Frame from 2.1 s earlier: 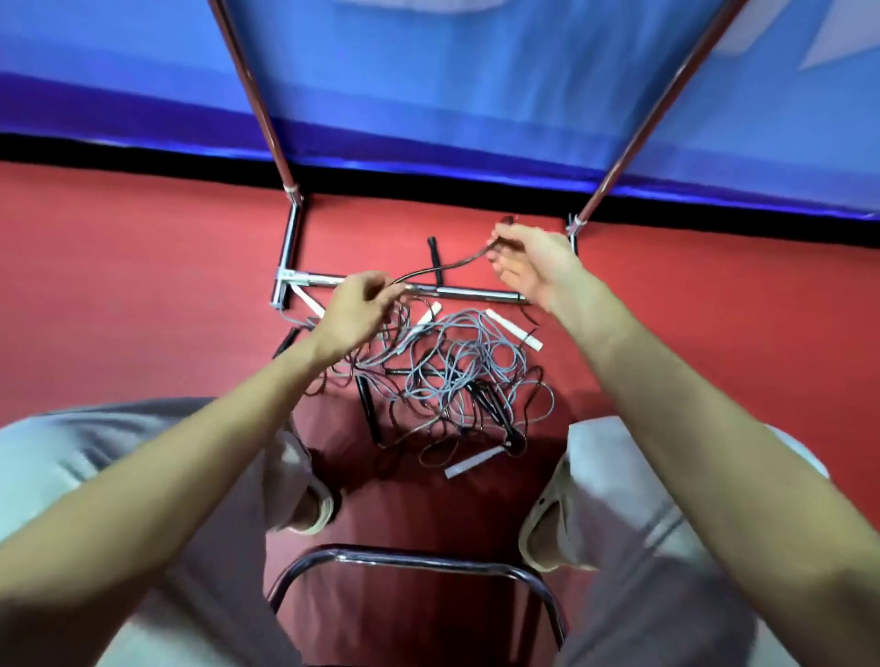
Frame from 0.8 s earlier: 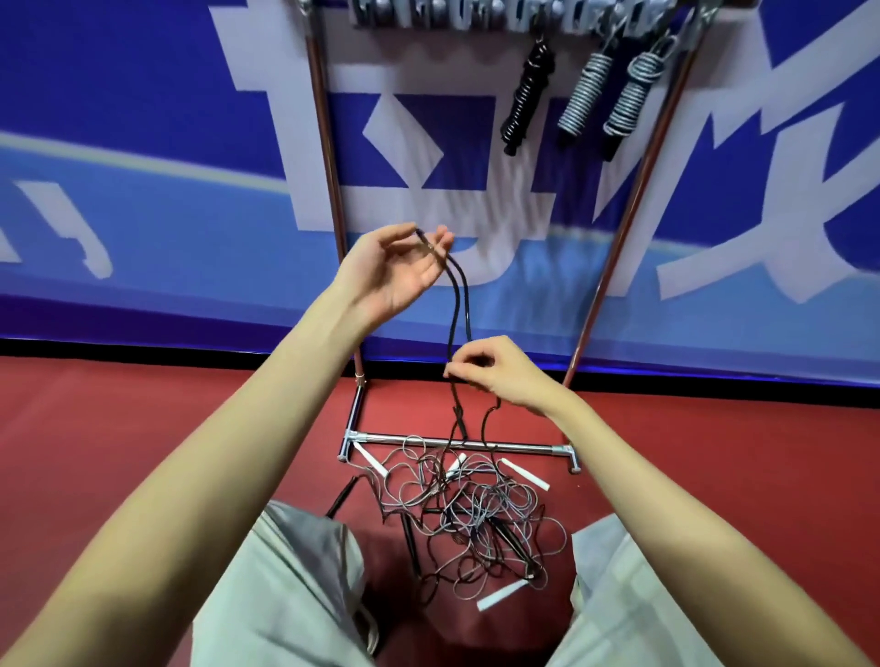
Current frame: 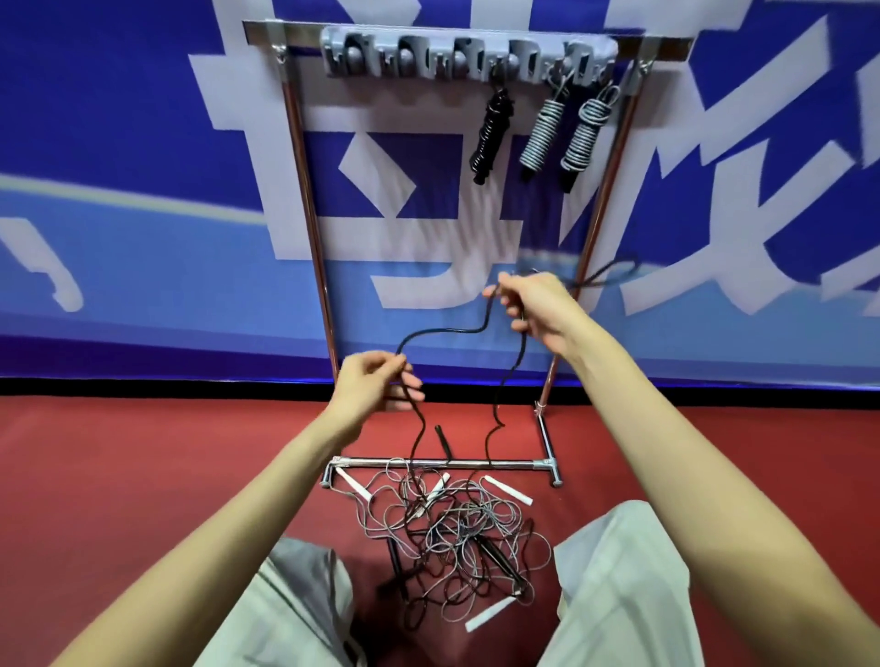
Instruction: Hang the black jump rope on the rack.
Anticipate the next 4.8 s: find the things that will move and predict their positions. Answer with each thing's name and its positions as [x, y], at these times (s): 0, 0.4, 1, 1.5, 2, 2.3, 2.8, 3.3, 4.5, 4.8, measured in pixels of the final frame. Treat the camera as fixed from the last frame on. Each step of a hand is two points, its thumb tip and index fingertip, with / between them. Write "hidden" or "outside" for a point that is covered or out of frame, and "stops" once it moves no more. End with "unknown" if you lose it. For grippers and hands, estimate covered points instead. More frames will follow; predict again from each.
black jump rope: [474, 330] [453, 343] [475, 362] [453, 376] [435, 372] [458, 383] [453, 401] [406, 341] [387, 354] [396, 317]
left hand: [402, 359]/[409, 373] [428, 255]/[439, 272] [435, 417]/[443, 395] [434, 367]/[440, 369] [420, 232]/[427, 239] [381, 296]/[393, 303] [461, 440]/[457, 404] [371, 376]/[376, 396] [409, 329]/[372, 332] [383, 312]/[385, 329]
right hand: [498, 280]/[487, 297] [451, 436]/[432, 421] [462, 293]/[455, 309] [489, 275]/[466, 302] [426, 438]/[415, 430] [439, 355]/[440, 376] [438, 305]/[437, 333] [465, 353]/[458, 358] [454, 458]/[425, 437] [452, 356]/[448, 361]

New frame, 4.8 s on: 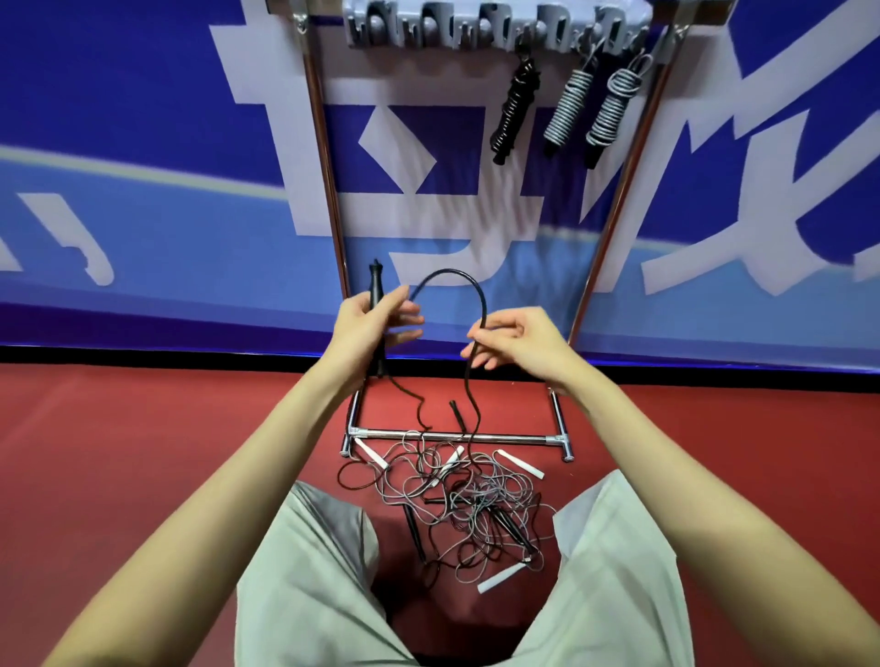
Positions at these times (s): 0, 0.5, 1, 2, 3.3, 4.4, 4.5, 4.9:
black jump rope: [419, 296] [448, 326] [436, 307] [454, 333] [454, 339] [460, 342] [470, 339] [470, 329]
left hand: [407, 291]/[409, 307] [464, 375]/[432, 370] [471, 279]/[434, 276] [475, 375]/[442, 364] [468, 299]/[434, 290] [473, 330]/[453, 324] [484, 307]/[462, 304] [465, 281]/[450, 276]
right hand: [474, 335]/[469, 339] [478, 227]/[471, 241] [483, 395]/[472, 375] [505, 190]/[501, 197] [488, 418]/[462, 404] [552, 271]/[542, 279] [538, 311]/[521, 317] [520, 380]/[501, 391]

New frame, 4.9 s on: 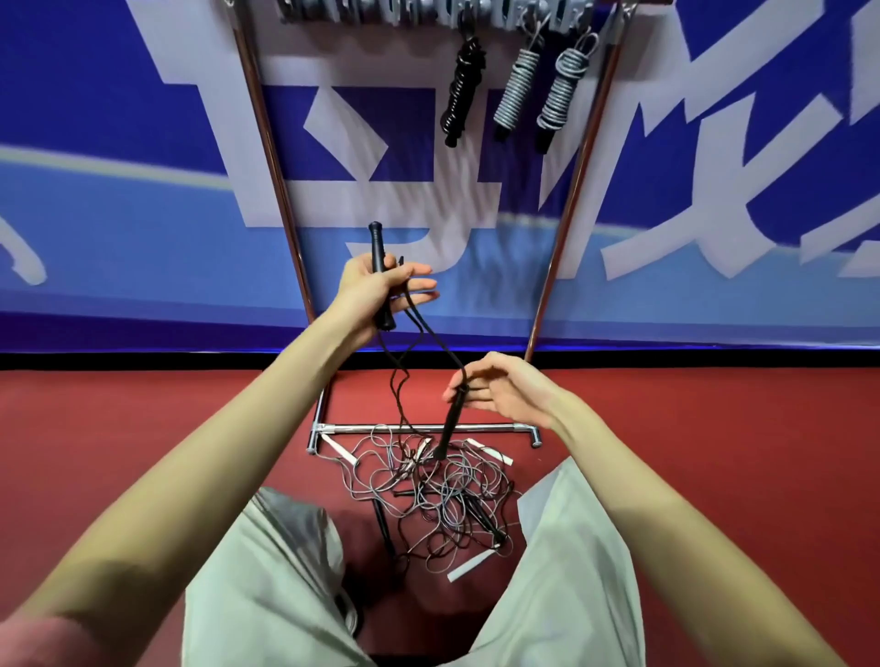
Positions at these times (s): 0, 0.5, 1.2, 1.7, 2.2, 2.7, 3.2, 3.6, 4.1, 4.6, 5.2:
black jump rope: [417, 323] [452, 360] [430, 361] [433, 362] [428, 367] [432, 352] [420, 320] [356, 322] [365, 335] [386, 349] [403, 361]
left hand: [410, 273]/[391, 268] [408, 333]/[398, 336] [425, 357]/[430, 353] [432, 362]/[438, 354] [435, 366]/[442, 381] [438, 363]/[424, 374] [422, 326]/[415, 342] [360, 317]/[360, 334] [390, 335]/[367, 345] [407, 346]/[409, 363] [412, 369]/[404, 379]
right hand: [471, 373]/[451, 386] [469, 337]/[465, 339] [449, 347]/[444, 346] [447, 338]/[446, 343] [442, 344]/[441, 348] [464, 333]/[457, 350] [449, 339]/[443, 367] [423, 362]/[419, 371] [415, 379]/[418, 391] [423, 386]/[419, 397] [438, 359]/[434, 361]

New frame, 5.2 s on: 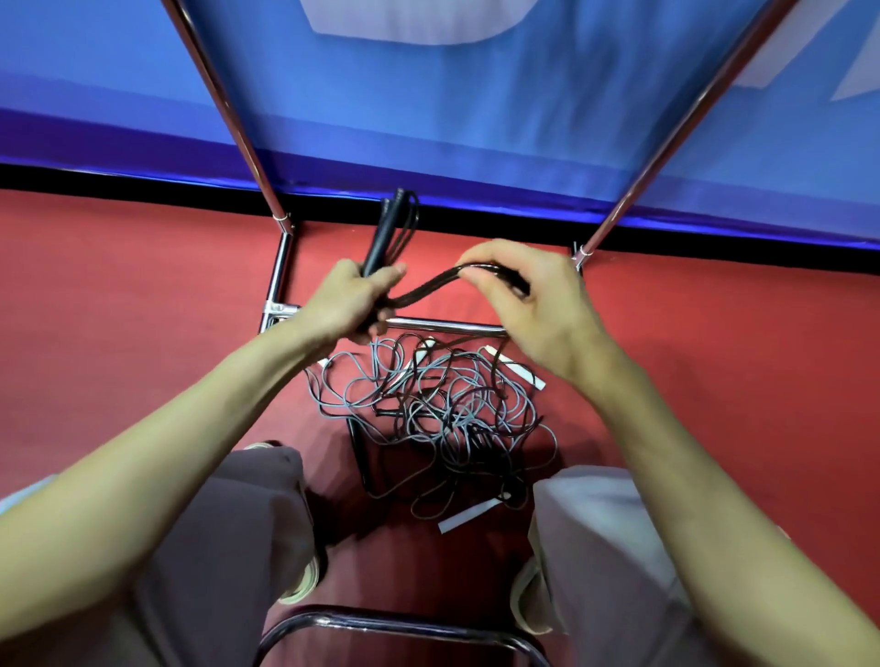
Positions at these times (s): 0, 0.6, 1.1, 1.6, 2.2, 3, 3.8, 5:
black jump rope: [382, 254] [433, 317] [449, 385] [451, 369] [483, 319] [391, 233] [472, 295] [478, 267]
left hand: [405, 265]/[385, 290] [466, 339]/[413, 372] [443, 412]/[437, 405] [431, 382]/[405, 386] [476, 350]/[456, 367] [363, 192]/[388, 261] [459, 303]/[433, 310] [436, 223]/[420, 290]
right hand: [463, 265]/[454, 268] [465, 293]/[455, 291] [438, 369]/[429, 361] [494, 364]/[517, 365] [492, 293]/[495, 304] [431, 299]/[435, 314] [461, 270]/[466, 324] [470, 236]/[472, 280]

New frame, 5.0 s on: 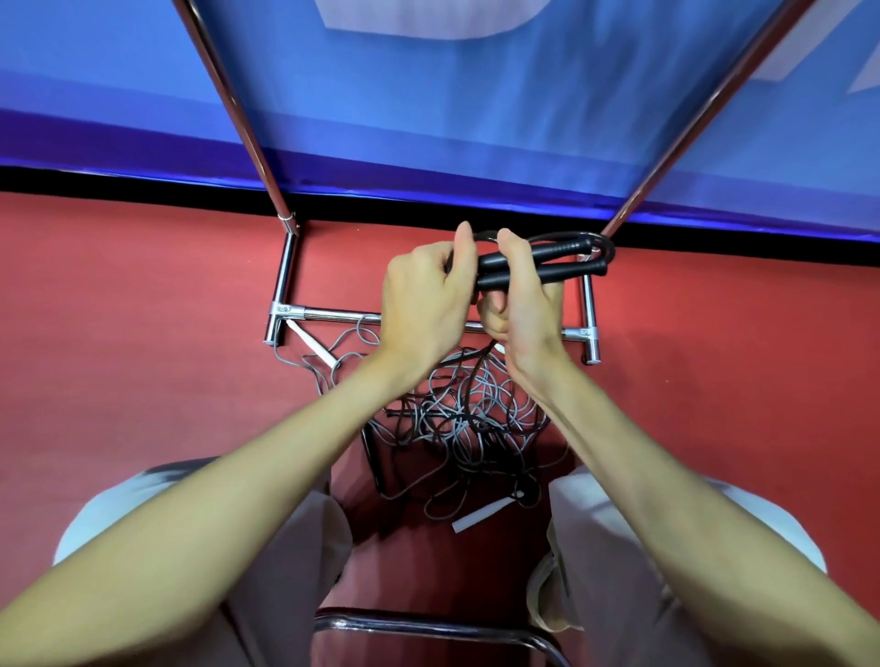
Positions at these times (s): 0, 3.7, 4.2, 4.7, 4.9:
black jump rope: [506, 267] [506, 254] [503, 255] [487, 275] [486, 262]
left hand: [464, 222]/[447, 291] [447, 246]/[453, 281] [444, 234]/[460, 273] [443, 276]/[436, 307] [428, 258]/[445, 296]
right hand: [497, 236]/[502, 280] [472, 230]/[485, 288] [495, 231]/[508, 263] [454, 259]/[468, 296] [456, 236]/[469, 288]

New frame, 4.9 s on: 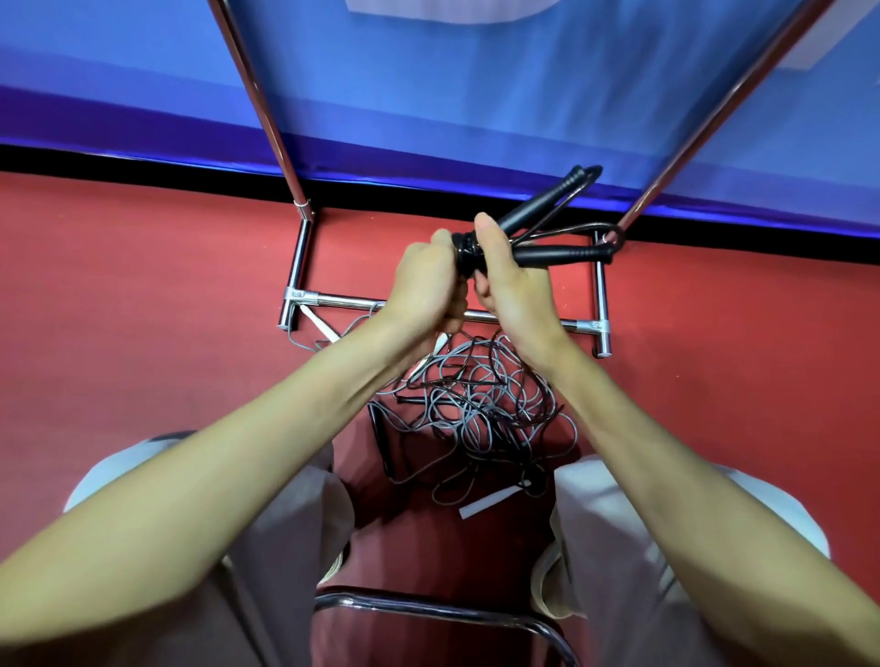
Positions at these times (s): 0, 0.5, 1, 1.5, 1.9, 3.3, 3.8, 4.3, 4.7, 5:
black jump rope: [506, 243] [484, 256] [512, 222] [482, 233] [473, 257] [496, 252] [457, 222] [494, 280] [504, 288] [494, 261]
left hand: [447, 240]/[465, 276] [449, 222]/[442, 256] [449, 192]/[463, 245] [440, 221]/[427, 252] [441, 243]/[432, 259] [464, 241]/[459, 280] [410, 208]/[424, 257] [475, 291]/[457, 286] [474, 280]/[472, 268] [443, 231]/[444, 251]
right hand: [477, 218]/[488, 269] [476, 238]/[470, 292] [494, 212]/[485, 275] [457, 235]/[464, 295] [460, 256]/[435, 288] [483, 220]/[488, 282] [470, 232]/[456, 309] [490, 236]/[497, 304] [480, 270]/[512, 298] [484, 245]/[509, 274]

